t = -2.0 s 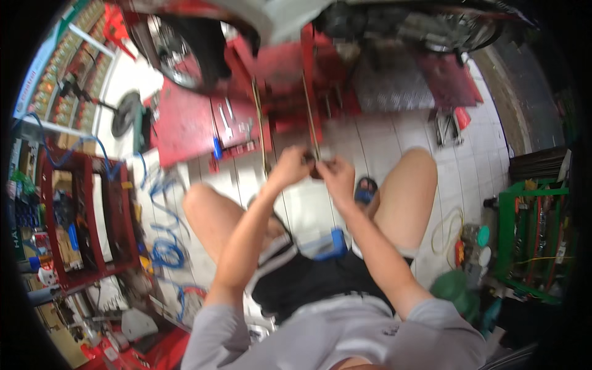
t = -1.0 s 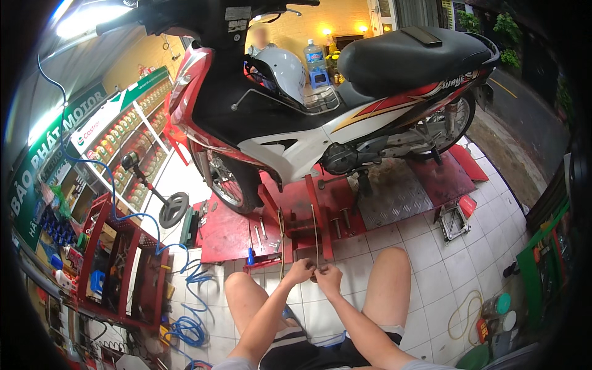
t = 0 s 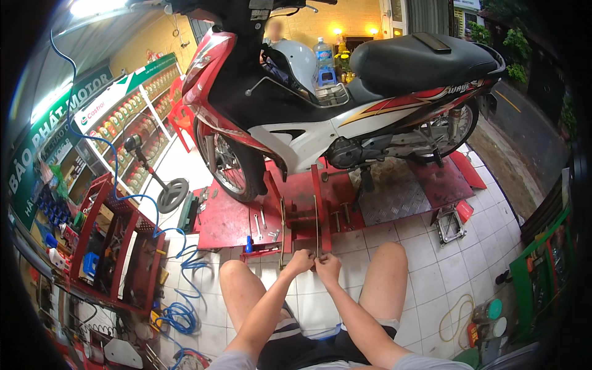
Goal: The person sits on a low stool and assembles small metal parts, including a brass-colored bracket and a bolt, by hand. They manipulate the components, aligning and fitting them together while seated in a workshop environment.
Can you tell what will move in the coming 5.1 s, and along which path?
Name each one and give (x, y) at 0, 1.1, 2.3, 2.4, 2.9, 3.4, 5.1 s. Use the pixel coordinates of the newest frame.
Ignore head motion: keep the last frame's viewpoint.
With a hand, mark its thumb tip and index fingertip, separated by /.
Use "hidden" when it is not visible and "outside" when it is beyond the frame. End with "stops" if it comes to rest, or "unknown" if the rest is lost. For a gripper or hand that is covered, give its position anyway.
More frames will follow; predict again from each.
brass-colored metal bracket: (314, 262) (318, 264) (322, 262) (323, 263) (318, 264) (316, 263) (328, 263)
left hand: (312, 258)/(312, 256) (317, 260)/(314, 258) (319, 260)/(317, 262) (320, 259)/(318, 260) (312, 256)/(311, 256) (352, 223)/(351, 219) (311, 267)/(321, 261)
right hand: (316, 258)/(321, 259) (323, 258)/(326, 261) (324, 258)/(328, 260) (325, 258)/(328, 260) (321, 260)/(324, 261) (315, 264)/(319, 262) (335, 257)/(333, 258)

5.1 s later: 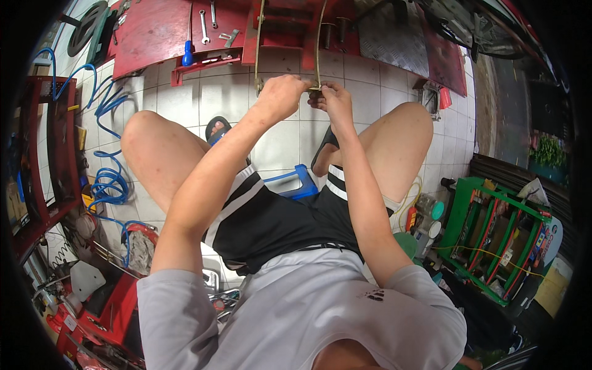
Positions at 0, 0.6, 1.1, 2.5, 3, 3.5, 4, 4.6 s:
brass-colored metal bracket: (313, 92) (308, 89) (310, 89) (313, 90) (315, 87) (311, 86) (312, 108) (341, 99)
bolt with flat brass knob: hidden hidden hidden hidden (262, 90) (258, 91) (264, 114) hidden
left hand: (290, 94)/(306, 86) (292, 94)/(303, 86) (310, 92)/(312, 69) (304, 95)/(318, 74) (303, 96)/(320, 78) (304, 96)/(315, 75) (304, 121)/(306, 100) (332, 98)/(330, 102)
right hand: (324, 86)/(319, 85) (318, 86)/(315, 86) (321, 88)/(319, 84) (332, 82)/(322, 82) (347, 55)/(345, 55) (324, 60)/(313, 68) (314, 71)/(304, 76) (349, 80)/(331, 89)

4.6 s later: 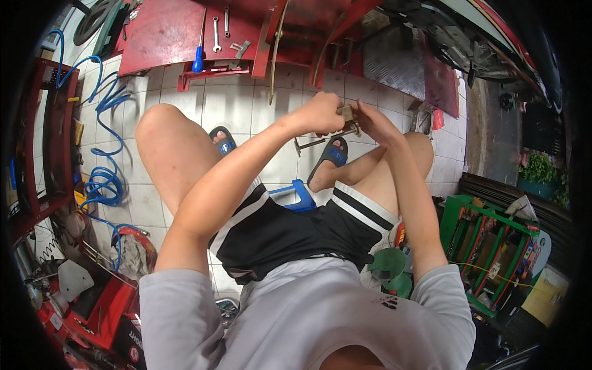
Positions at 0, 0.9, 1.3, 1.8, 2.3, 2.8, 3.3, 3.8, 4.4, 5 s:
brass-colored metal bracket: (346, 118) (363, 57) (363, 47) (381, 46) (387, 56) (385, 56) (388, 49) (384, 49) (378, 56) (384, 52)
bolt with flat brass knob: hidden hidden hidden (350, 28) (358, 39) (355, 39) (360, 34) (351, 30) (349, 33) (354, 22)
left hand: (339, 118)/(336, 120) (366, 39)/(374, 35) (356, 24)/(343, 20) (346, 20)/(327, 29) (350, 7)/(336, 41) (345, 2)/(335, 38) (341, 7)/(329, 41) (342, 8)/(333, 35) (347, 4)/(338, 33) (352, 10)/(341, 35)
right hand: (355, 101)/(337, 108) (384, 76)/(378, 58) (360, 23)/(340, 27) (388, 24)/(378, 33) (392, 28)/(384, 41) (390, 29)/(375, 35) (389, 28)/(374, 32) (387, 23)/(374, 37) (380, 24)/(366, 37) (388, 24)/(375, 37)

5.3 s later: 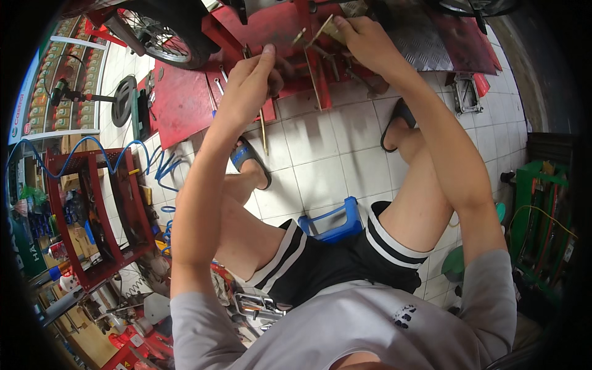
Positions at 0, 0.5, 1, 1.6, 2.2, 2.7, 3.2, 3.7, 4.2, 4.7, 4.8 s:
brass-colored metal bracket: (352, 51) (350, 51) (351, 46) (345, 61) (347, 59) (348, 58) (347, 53) (340, 66) stops
bolt with flat brass knob: (304, 40) (303, 43) (305, 33) (295, 57) (297, 57) (299, 56) (297, 52) (293, 73) (294, 75) (297, 71) (293, 70)
left hand: (273, 45)/(287, 67) (269, 48)/(278, 71) (268, 44)/(279, 75) (271, 43)/(283, 65) (274, 37)/(287, 65) (275, 47)/(281, 61) (272, 45)/(276, 79) (295, 76)/(293, 46) (296, 68)/(295, 45) (294, 71)/(290, 41) (303, 76)/(301, 43)
right hand: (333, 19)/(336, 39) (333, 24)/(334, 36) (333, 15)/(334, 28) (325, 26)/(327, 41) (325, 32)/(322, 39) (327, 29)/(326, 37) (326, 26)/(330, 38) (317, 42)/(320, 52) (321, 45)/(323, 53) (324, 40)/(325, 50) (322, 40)/(323, 53)

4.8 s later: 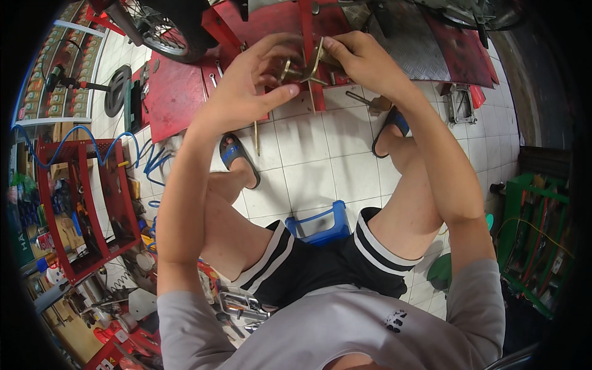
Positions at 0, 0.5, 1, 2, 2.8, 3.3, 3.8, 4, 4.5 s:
brass-colored metal bracket: (339, 69) (332, 78) (329, 81) (329, 76) (325, 79) (327, 81) (263, 65) (276, 77) (268, 76)
bolt with flat brass knob: (290, 71) (277, 46) (274, 47) (275, 45) (269, 46) (273, 40) (219, 61) (218, 60) (208, 61)
left hand: (300, 78)/(301, 44) (272, 46)/(289, 39) (270, 54)/(286, 42) (275, 48)/(285, 41) (274, 47)/(284, 44) (281, 49)/(288, 44) (247, 66)/(248, 58) (225, 66)/(232, 50) (216, 69)/(224, 52)
right hand: (322, 42)/(322, 55) (319, 34)/(309, 62) (320, 33)/(306, 66) (321, 36)/(310, 64) (316, 40)/(306, 67) (322, 37)/(304, 63) (253, 167)/(246, 142) outside/(180, 348) (164, 321)/(175, 307)

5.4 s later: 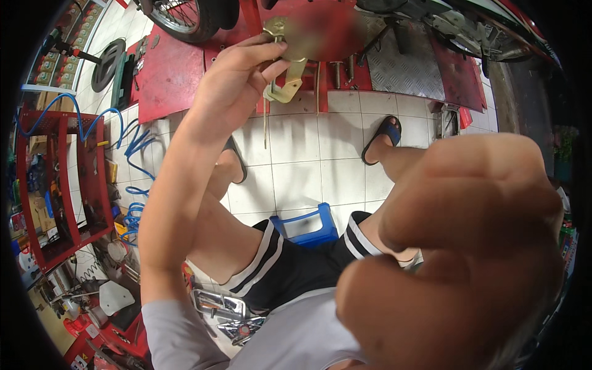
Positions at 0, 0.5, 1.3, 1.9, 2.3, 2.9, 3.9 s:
brass-colored metal bracket: (295, 70) (311, 64) (354, 84) (350, 85) (347, 89) (346, 89) (342, 89)
bolt with flat brass knob: (277, 31) (284, 22) (309, 35) (302, 40) (294, 42) (293, 38) (292, 34)
left hand: (275, 43)/(286, 33) (284, 29)/(296, 24) (310, 40)/(320, 30) (307, 42)/(311, 45) (297, 43)/(305, 44) (300, 42)/(308, 42) (295, 41)/(303, 33)
right hand: (318, 292)/(338, 271) (356, 66)/(353, 51) (360, 45)/(343, 81) (353, 48)/(340, 84) (348, 50)/(338, 83) (347, 50)/(331, 79) (345, 50)/(333, 83)

